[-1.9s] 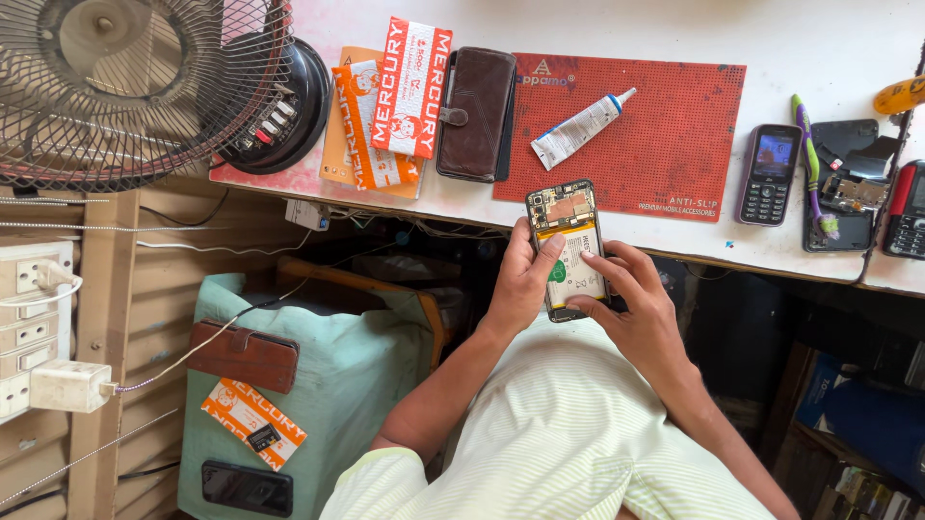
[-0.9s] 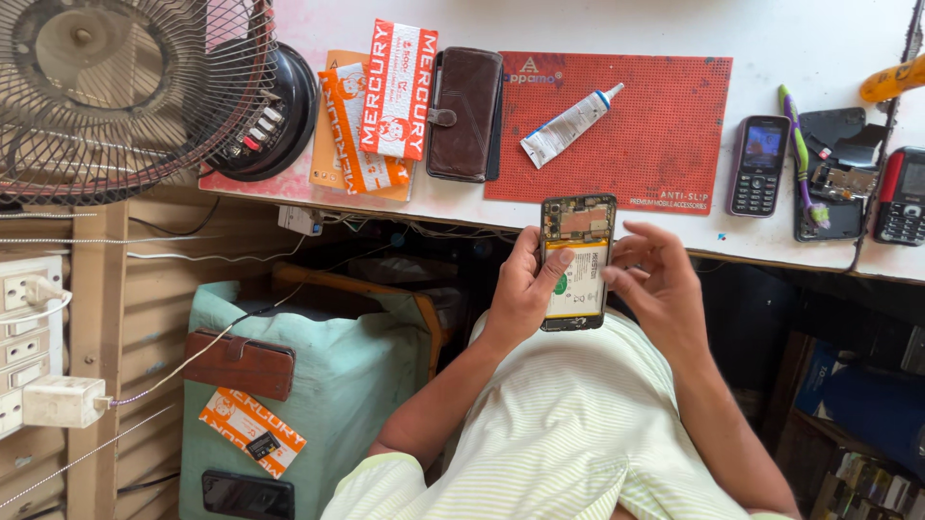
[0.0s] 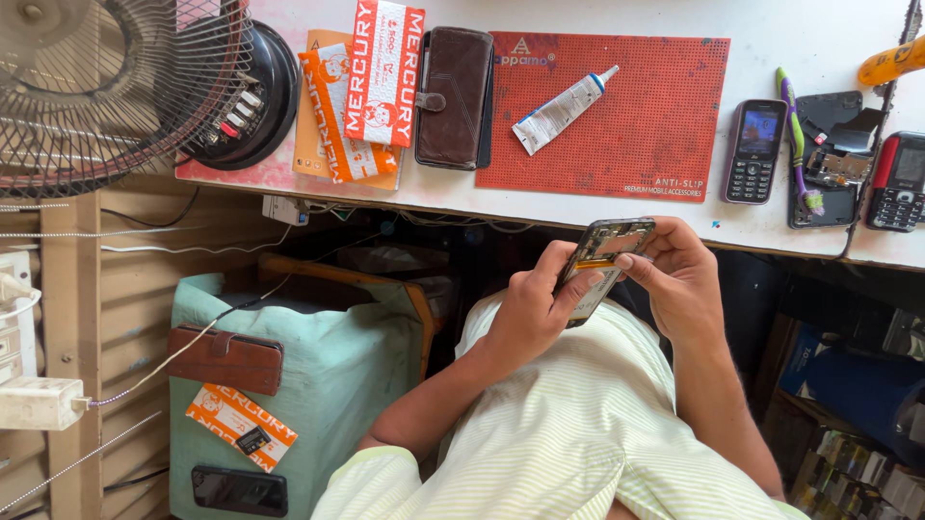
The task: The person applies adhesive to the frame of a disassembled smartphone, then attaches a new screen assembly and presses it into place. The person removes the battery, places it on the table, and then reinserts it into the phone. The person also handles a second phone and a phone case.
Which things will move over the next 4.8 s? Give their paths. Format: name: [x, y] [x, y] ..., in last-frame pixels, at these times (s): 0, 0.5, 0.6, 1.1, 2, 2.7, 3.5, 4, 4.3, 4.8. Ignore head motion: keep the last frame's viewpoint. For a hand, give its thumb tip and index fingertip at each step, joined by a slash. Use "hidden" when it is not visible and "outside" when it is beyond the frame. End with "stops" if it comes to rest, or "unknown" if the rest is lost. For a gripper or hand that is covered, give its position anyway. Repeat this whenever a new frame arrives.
opened smartphone with exposed battery: [604, 266] [617, 257] [626, 257] [633, 264] [628, 265] [589, 271] [646, 173] [653, 135] [653, 135] [639, 123]
left hand: [595, 276]/[585, 258] [615, 294]/[605, 261] [621, 300]/[611, 263] [625, 308]/[623, 270] [617, 296]/[611, 265] [579, 257]/[581, 246] [563, 215]/[547, 187] [519, 176]/[503, 168] [480, 153]/[412, 129] [448, 145]/[396, 128]
right hand: [623, 258]/[632, 231] [637, 267]/[645, 239] [642, 272]/[650, 241] [662, 282]/[660, 251] [642, 278]/[658, 252] [624, 266]/[625, 237] [652, 196]/[654, 169] [647, 164]/[655, 132] [646, 169]/[649, 135] [668, 155]/[674, 132]

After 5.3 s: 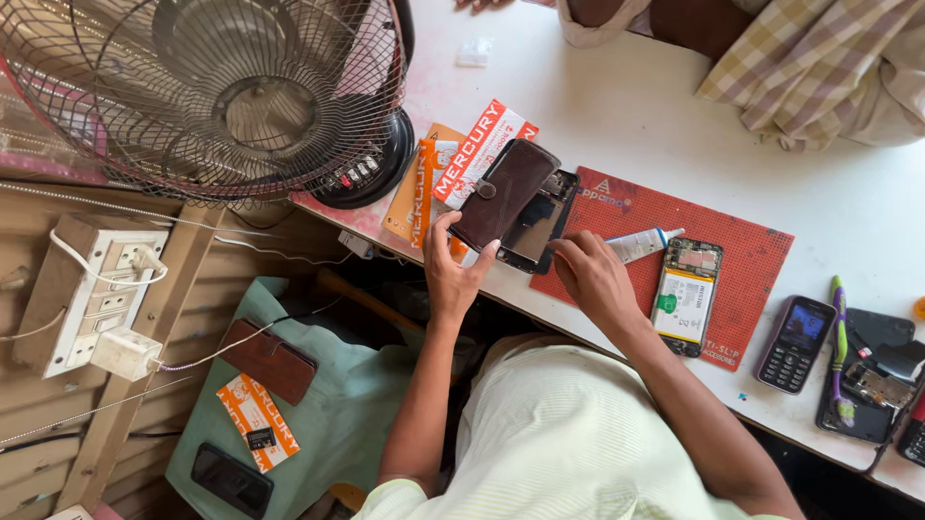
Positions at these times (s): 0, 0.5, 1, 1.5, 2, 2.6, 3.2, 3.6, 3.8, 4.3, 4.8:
brown leather flip phone case: [504, 195] [502, 194] [527, 193] [521, 188] stops
black phone frame with metal plate: [539, 221] [552, 234] [575, 262] [575, 260] [595, 267] [597, 264] [600, 262] [618, 252] [628, 246] [670, 271] [615, 330]
black tweezers: hidden hidden [554, 233] [552, 228] [529, 222] [543, 237] stops
black phone back cover: [556, 228] [556, 228] [556, 228] [556, 228] [556, 228] [556, 228] [569, 282] [575, 275] [569, 269] [566, 252] [570, 237]
left hand: [494, 242]/[458, 214] [494, 244]/[459, 217] [528, 246]/[495, 225] [556, 257]/[543, 245] [526, 249]/[520, 242] [544, 255]/[532, 247] [564, 272]/[554, 259] [557, 271]/[550, 258] [549, 270]/[542, 254] [545, 256]/[533, 243] [615, 279]/[630, 246]
right hand: [553, 261]/[551, 245] [565, 290]/[565, 276] [590, 304]/[592, 287] [588, 258]/[606, 263] [623, 260]/[629, 266] [624, 258]/[630, 264] [628, 254]/[635, 261] [642, 234]/[651, 238] [653, 230]/[662, 232] [707, 261]/[708, 269] [648, 321]/[639, 325]

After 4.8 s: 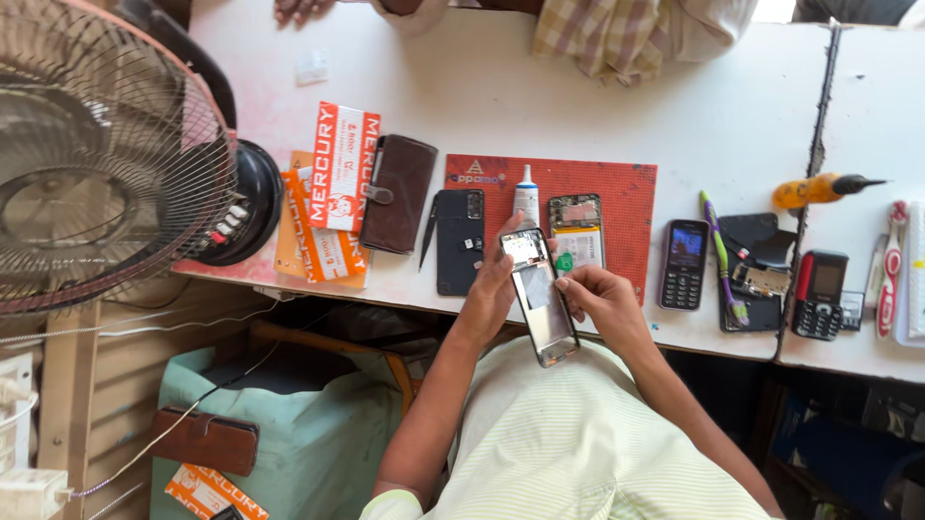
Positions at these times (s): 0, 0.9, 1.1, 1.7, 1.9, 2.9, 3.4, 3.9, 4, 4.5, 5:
black phone frame with metal plate: [539, 296] [496, 277] [486, 280] [496, 282] [495, 282] [492, 283] [462, 296] [440, 325] [439, 325] [486, 300] [581, 256]
left hand: [508, 256]/[520, 217] [479, 235]/[484, 205] [468, 235]/[476, 208] [477, 237]/[487, 210] [475, 237]/[486, 210] [471, 238]/[482, 211] [431, 256]/[441, 226] [405, 291]/[413, 260] [402, 292]/[411, 260] [468, 266]/[462, 232] [564, 236]/[550, 192]
right hand: [560, 281]/[555, 287] [593, 231]/[592, 223] [592, 237]/[590, 225] [590, 222]/[593, 217] [588, 226]/[590, 218] [572, 241]/[571, 230] [549, 271]/[553, 258] [546, 269]/[549, 264] [529, 270]/[531, 263] [538, 238]/[539, 231] [594, 276]/[601, 246]

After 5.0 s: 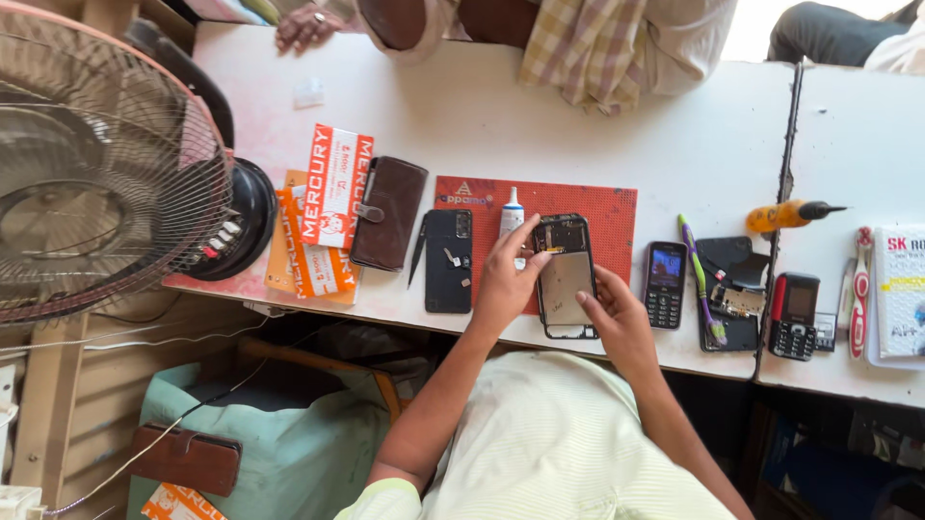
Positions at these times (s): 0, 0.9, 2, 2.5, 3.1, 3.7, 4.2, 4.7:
black phone frame with metal plate: [567, 276] [565, 280] [577, 301] [574, 291] [564, 269] stops
left hand: [549, 256]/[536, 214] [538, 256]/[534, 219] [572, 201]/[625, 251] [487, 225]/[558, 221] [545, 336]/[490, 282] [464, 442]/[431, 351] [485, 467]/[462, 382] [551, 183]/[539, 129]
right hand: [579, 296]/[586, 266] [577, 292]/[589, 259] [586, 286]/[596, 254] [584, 264]/[601, 221] [614, 274]/[626, 245] [604, 293]/[607, 266] [609, 289]/[610, 266] [603, 258]/[605, 234]

